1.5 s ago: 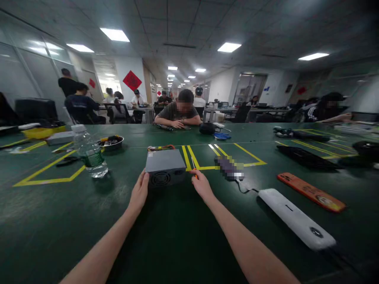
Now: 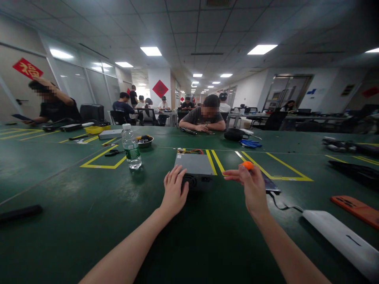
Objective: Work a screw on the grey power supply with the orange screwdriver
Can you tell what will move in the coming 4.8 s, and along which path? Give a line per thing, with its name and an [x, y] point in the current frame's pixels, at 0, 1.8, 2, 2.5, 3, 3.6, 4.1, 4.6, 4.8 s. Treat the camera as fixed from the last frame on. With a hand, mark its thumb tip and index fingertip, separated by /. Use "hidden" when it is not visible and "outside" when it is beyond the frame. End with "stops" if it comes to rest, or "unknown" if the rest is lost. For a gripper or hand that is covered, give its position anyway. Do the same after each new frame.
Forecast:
orange and black screwdriver: [246, 165] [225, 180] [227, 185] [233, 191] [229, 207] [226, 208] [226, 205] [226, 207] [227, 213]
left hand: [186, 183]/[188, 172] [158, 218]/[169, 206] [173, 174]/[170, 166] [177, 172]/[178, 167] stops
right hand: [240, 166]/[238, 166] [221, 180]/[216, 177] [222, 187]/[220, 179] [229, 191]/[226, 184] [224, 205]/[222, 203] [222, 206]/[218, 204] [232, 218]/[226, 211] [224, 208]/[226, 211] [224, 200]/[221, 208]

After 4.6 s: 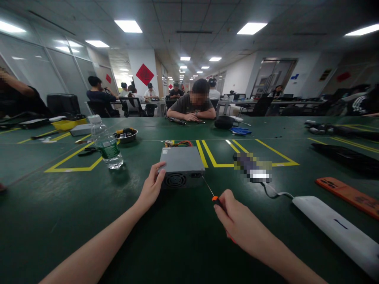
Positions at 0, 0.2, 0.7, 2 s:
orange and black screwdriver: [218, 204] [219, 212] [218, 212] [215, 223]
left hand: [163, 171]/[164, 164] [163, 170]/[165, 163] [161, 170]/[164, 165] [168, 180]/[176, 174]
right hand: [215, 206]/[218, 209] [215, 197]/[212, 206] [212, 198]/[209, 201] [208, 208]/[205, 214]

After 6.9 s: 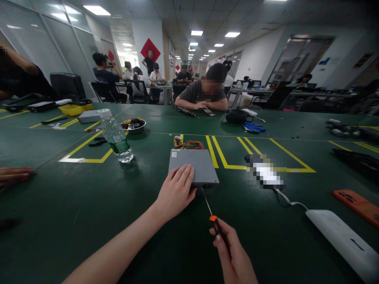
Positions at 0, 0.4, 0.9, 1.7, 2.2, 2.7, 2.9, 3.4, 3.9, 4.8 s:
orange and black screwdriver: [216, 226] [205, 235] [206, 225] [209, 226] [208, 227] [209, 226] [206, 227] [207, 228] [211, 231] [218, 234]
left hand: [196, 188]/[196, 170] [193, 187]/[194, 170] [193, 183]/[192, 167] stops
right hand: [212, 237]/[212, 221] [202, 230]/[197, 224] [203, 211]/[199, 221] [203, 213]/[203, 222] [202, 214]/[202, 223] [205, 214]/[202, 222] [202, 212]/[197, 219] [203, 212]/[198, 217] [206, 214]/[204, 221] [208, 218]/[207, 227]

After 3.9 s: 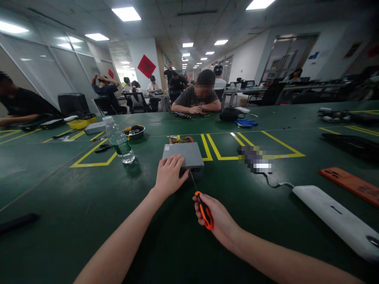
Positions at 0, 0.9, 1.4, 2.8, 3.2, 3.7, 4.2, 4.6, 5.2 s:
orange and black screwdriver: [202, 206] [207, 207] [218, 205] [214, 205] [214, 205] [214, 205] [208, 205] [194, 209] [192, 208]
grey power supply: [183, 159] [183, 160] [183, 160] [183, 161] [183, 161] [183, 161] [181, 161] [170, 162] [168, 162]
left hand: [187, 169]/[186, 160] [187, 170]/[186, 159] [187, 169]/[185, 159] [187, 170]/[185, 159] [187, 170]/[186, 160] [187, 170]/[185, 160] [185, 170]/[184, 160] [173, 172]/[173, 162] [171, 172]/[171, 162]
right hand: [197, 193]/[196, 199] [198, 195]/[198, 203] [211, 191]/[210, 199] [208, 196]/[210, 200] [207, 195]/[208, 198] [207, 195]/[208, 200] [205, 194]/[201, 198] [192, 196]/[187, 202] [188, 195]/[186, 202]

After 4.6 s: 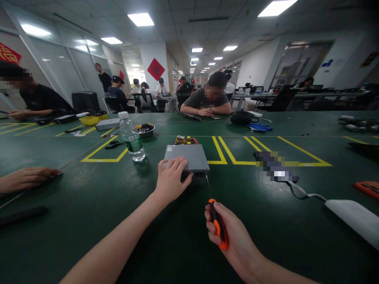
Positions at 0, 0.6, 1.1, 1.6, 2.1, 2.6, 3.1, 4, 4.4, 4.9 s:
orange and black screwdriver: [216, 217] [216, 217] [220, 215] [221, 215] [220, 215] [220, 214] [223, 217] [217, 221] [218, 219] [213, 219]
right hand: [212, 202]/[207, 208] [211, 201]/[207, 209] [214, 200]/[211, 212] [214, 199]/[211, 211] [213, 200]/[213, 212] [215, 198]/[213, 211] [219, 198]/[214, 210] [212, 202]/[208, 215] [211, 200]/[209, 213] [209, 202]/[203, 209]

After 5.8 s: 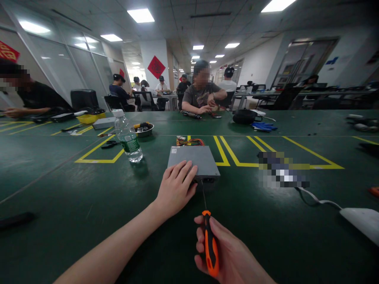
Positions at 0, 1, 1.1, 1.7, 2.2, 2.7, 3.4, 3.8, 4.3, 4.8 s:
orange and black screwdriver: [209, 232] [214, 232] [214, 232] [213, 232] [215, 233] stops
right hand: [205, 214]/[198, 218] [208, 219]/[208, 226] [208, 216]/[204, 224] [208, 216]/[203, 221] [209, 216]/[205, 221] [209, 216]/[206, 223] [211, 214]/[207, 219] [211, 213]/[205, 220] [212, 214]/[209, 222] [210, 213]/[206, 221]

